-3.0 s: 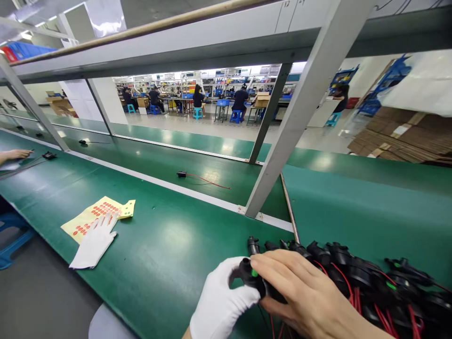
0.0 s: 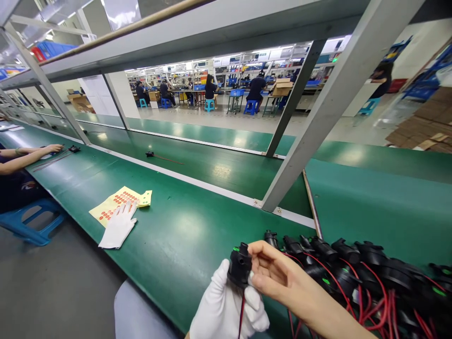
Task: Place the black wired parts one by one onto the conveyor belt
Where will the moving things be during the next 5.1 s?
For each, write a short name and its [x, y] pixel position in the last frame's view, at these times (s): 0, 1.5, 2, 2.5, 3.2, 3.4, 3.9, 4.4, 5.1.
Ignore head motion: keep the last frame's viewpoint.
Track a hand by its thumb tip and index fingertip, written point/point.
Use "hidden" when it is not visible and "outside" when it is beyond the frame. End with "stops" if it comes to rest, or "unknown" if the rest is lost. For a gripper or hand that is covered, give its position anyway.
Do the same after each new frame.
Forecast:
black wired part: [240, 266] [222, 252] [213, 150] [141, 145] stops
black wired part: hidden hidden hidden [270, 238] [265, 266] [263, 276] [265, 281] [254, 268] [265, 278]
left hand: [225, 259]/[249, 287] [220, 247]/[231, 245] [182, 246]/[200, 244] [198, 249]/[214, 252] [280, 276]/[273, 251] [272, 289]/[267, 262] [258, 267]/[283, 295] [237, 251]/[272, 269] [260, 280]/[254, 254]
right hand: [247, 273]/[242, 261] [222, 258]/[220, 263] [209, 147]/[209, 141] [245, 209]/[246, 202] [281, 272]/[273, 260] [284, 289]/[273, 277] [273, 295]/[266, 271] [257, 270]/[250, 259] [264, 290]/[251, 257]

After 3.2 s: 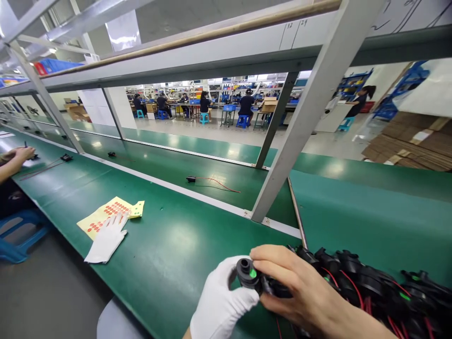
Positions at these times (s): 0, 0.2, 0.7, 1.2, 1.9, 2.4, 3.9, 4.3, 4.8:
black wired part: [249, 276] [246, 285] [247, 289] [235, 276] [239, 282] [225, 271] [206, 177] [196, 182] [196, 182]
left hand: [263, 285]/[258, 261] [257, 299]/[253, 272] [241, 276]/[266, 305] [223, 262]/[257, 279] [244, 290]/[239, 264] [237, 273]/[240, 284] [184, 251]/[196, 255] [191, 254]/[200, 258] [243, 275]/[241, 262]
right hand: [264, 282]/[254, 268] [266, 298]/[252, 284] [259, 306]/[251, 280] [241, 280]/[236, 270] [249, 301]/[236, 266] [254, 265]/[239, 269] [199, 170]/[199, 165] [237, 249]/[238, 238] [248, 278]/[239, 264]

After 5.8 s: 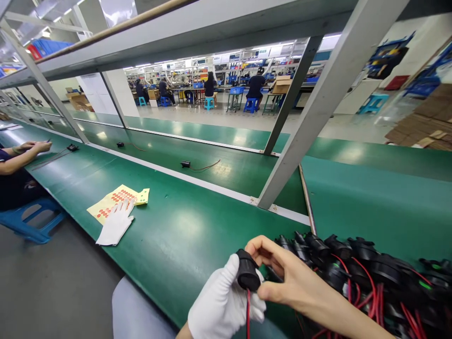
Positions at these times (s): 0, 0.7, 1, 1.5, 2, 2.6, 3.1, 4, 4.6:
black wired part: [247, 270] [242, 276] [249, 278] [237, 260] [230, 260] [233, 124] [220, 169] [142, 149] [142, 149]
left hand: [234, 254]/[258, 280] [255, 292]/[248, 261] [253, 284]/[249, 259] [238, 263]/[250, 272] [219, 255]/[245, 279] [197, 243]/[204, 234] [202, 245]/[210, 244] [242, 290]/[251, 262] [241, 284]/[236, 262]
right hand: [247, 290]/[250, 265] [254, 296]/[253, 251] [254, 292]/[247, 262] [261, 259]/[248, 262] [239, 258]/[233, 257] [232, 131]/[228, 126] [220, 164]/[221, 167] [254, 295]/[226, 291] [252, 281]/[236, 271]

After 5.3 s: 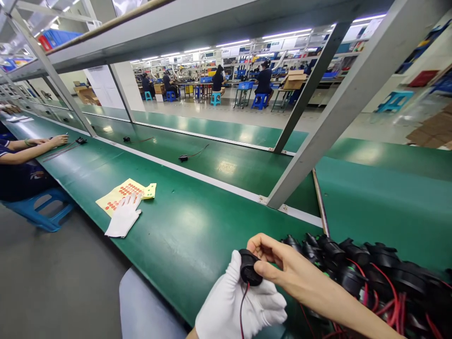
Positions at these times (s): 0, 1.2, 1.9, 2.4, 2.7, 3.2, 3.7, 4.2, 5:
black wired part: [249, 267] [260, 262] [233, 255] [245, 158] [230, 161] [151, 142] stops
black wired part: hidden hidden hidden hidden hidden [284, 253] [268, 274] [267, 283] [267, 286]
left hand: [235, 251]/[265, 276] [259, 284]/[235, 251] [220, 245]/[250, 275] [198, 236]/[214, 236] [188, 243]/[206, 245] [209, 244]/[226, 251] [271, 273]/[274, 265] [270, 287]/[267, 275] [274, 284]/[268, 279]
right hand: [247, 259]/[251, 260] [268, 271]/[253, 250] [251, 245]/[244, 252] [236, 170]/[234, 162] [222, 165]/[222, 159] [270, 247]/[272, 232] [285, 279]/[276, 267] [285, 292]/[270, 281] [282, 300]/[271, 282]

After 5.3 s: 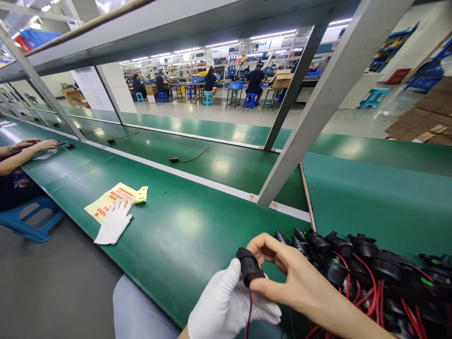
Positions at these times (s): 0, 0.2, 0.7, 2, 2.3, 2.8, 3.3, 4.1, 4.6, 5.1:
black wired part: [249, 267] [244, 268] [244, 269] [218, 260] [217, 262] [213, 135] [222, 165] [178, 159] stops
black wired part: hidden hidden hidden hidden hidden [279, 239] [279, 239] [276, 236] [242, 261] [251, 274]
left hand: [234, 258]/[266, 285] [232, 254]/[261, 278] [232, 256]/[262, 273] [214, 249]/[248, 284] [219, 253]/[234, 291] [181, 239]/[200, 235] [191, 244]/[211, 249] [222, 246]/[242, 256] [242, 259]/[247, 247] [254, 278]/[253, 263]
right hand: [250, 281]/[250, 265] [249, 277]/[244, 261] [252, 270]/[247, 260] [254, 247]/[243, 251] [231, 259]/[227, 255] [218, 148]/[216, 141] [225, 178]/[229, 177] [270, 234]/[275, 235] [257, 271]/[258, 279] [264, 289]/[248, 273]

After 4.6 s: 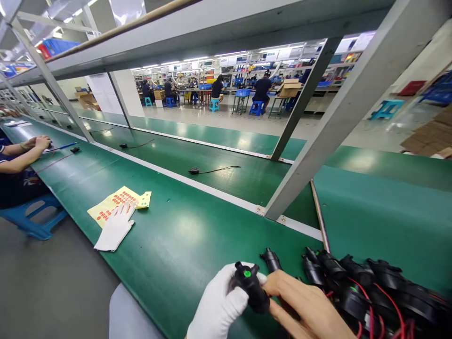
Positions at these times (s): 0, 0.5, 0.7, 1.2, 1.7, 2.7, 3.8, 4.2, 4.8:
black wired part: [251, 286] [262, 305] [267, 317] [248, 288] [247, 294] [233, 280] [220, 172] [213, 172] [213, 172]
black wired part: [271, 261] [271, 261] [271, 261] [271, 261] [271, 261] [271, 261] [271, 261] [279, 263] [251, 295]
left hand: [251, 283]/[255, 268] [264, 306]/[261, 286] [271, 317]/[263, 299] [232, 261]/[261, 309] [259, 304]/[249, 282] [215, 266]/[251, 301] unknown
right hand: [266, 297]/[267, 306] [275, 320]/[258, 302] [275, 330]/[265, 314] [255, 288]/[252, 283] [261, 316]/[254, 274] [255, 263]/[247, 267] [220, 176]/[219, 170] [271, 262]/[270, 249] [258, 307]/[255, 273]

